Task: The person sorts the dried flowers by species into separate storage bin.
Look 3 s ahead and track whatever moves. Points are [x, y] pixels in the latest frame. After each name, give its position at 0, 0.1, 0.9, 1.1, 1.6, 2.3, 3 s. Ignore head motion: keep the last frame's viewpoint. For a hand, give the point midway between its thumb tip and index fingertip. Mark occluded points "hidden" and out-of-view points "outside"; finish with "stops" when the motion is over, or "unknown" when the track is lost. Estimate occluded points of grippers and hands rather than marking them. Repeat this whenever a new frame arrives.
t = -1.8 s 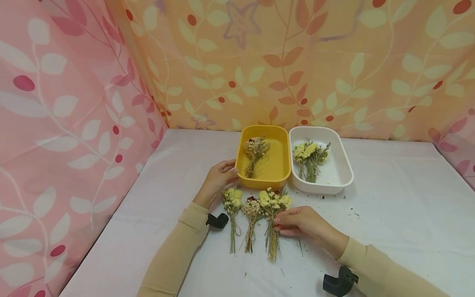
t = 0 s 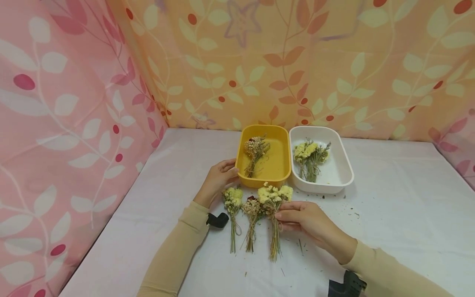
yellow dried flower bunch: [274, 206] [274, 205] [295, 181] [299, 176] [311, 163] [319, 154] [316, 155]
right hand: [275, 213] [275, 213] [293, 190] [299, 184] [311, 170] [319, 157] [313, 157]

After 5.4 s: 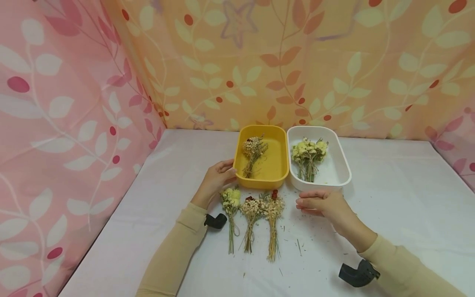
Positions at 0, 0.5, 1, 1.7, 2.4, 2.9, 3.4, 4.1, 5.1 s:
beige and red dried flower bunch: [272, 218] [272, 218] [272, 218] [273, 217] [269, 215] [265, 213] [264, 211] [265, 208] [278, 210]
right hand: [297, 200] [290, 210] [283, 218] [274, 226] [269, 219] [268, 217] [270, 213] [269, 208] [279, 210]

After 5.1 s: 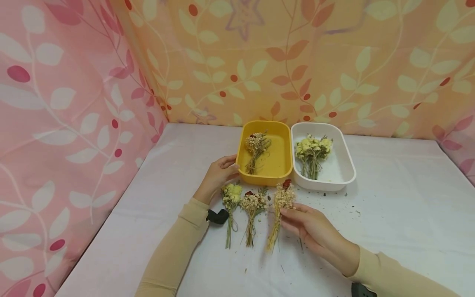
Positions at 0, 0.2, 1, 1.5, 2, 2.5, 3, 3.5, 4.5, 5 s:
beige and red dried flower bunch: [281, 208] [281, 205] [284, 182] [283, 176] [278, 165] [275, 152] [269, 148] [268, 144] [261, 149] [261, 151]
right hand: [282, 208] [283, 206] [291, 180] [288, 175] [280, 167] [279, 154] [272, 149] [270, 142] [261, 149] [260, 152]

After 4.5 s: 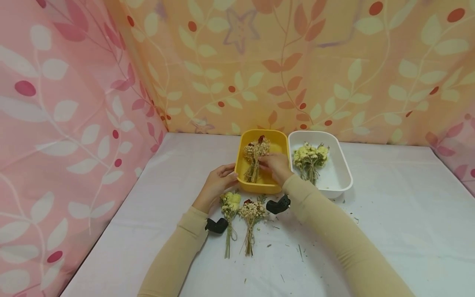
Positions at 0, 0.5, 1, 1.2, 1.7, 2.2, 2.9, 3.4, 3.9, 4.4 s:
beige and red dried flower bunch: [259, 157] [259, 158] [259, 159] [262, 159] [273, 164] stops
right hand: [259, 157] [258, 159] [261, 159] [264, 159] [268, 170] [266, 181] [262, 206] [260, 219] [256, 227] [250, 229]

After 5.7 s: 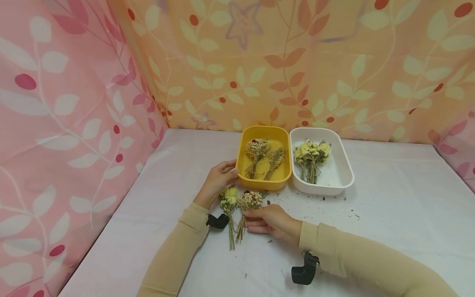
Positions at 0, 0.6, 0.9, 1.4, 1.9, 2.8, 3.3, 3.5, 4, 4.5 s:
beige and red dried flower bunch: [247, 209] [247, 208] [248, 211] [253, 219] [257, 218] [260, 193] [266, 171] [268, 165] [268, 152] [265, 152]
right hand: [243, 215] [242, 213] [245, 216] [250, 223] [253, 226] [259, 200] [268, 178] [270, 172] [267, 158] [263, 156]

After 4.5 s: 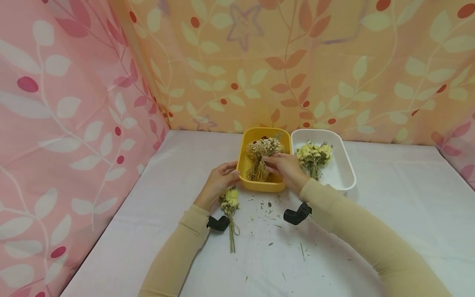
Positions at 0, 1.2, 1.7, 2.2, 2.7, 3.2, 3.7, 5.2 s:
right hand: [264, 158] [263, 160] [267, 159] [269, 166] [258, 185] [250, 199] [240, 205] [232, 208]

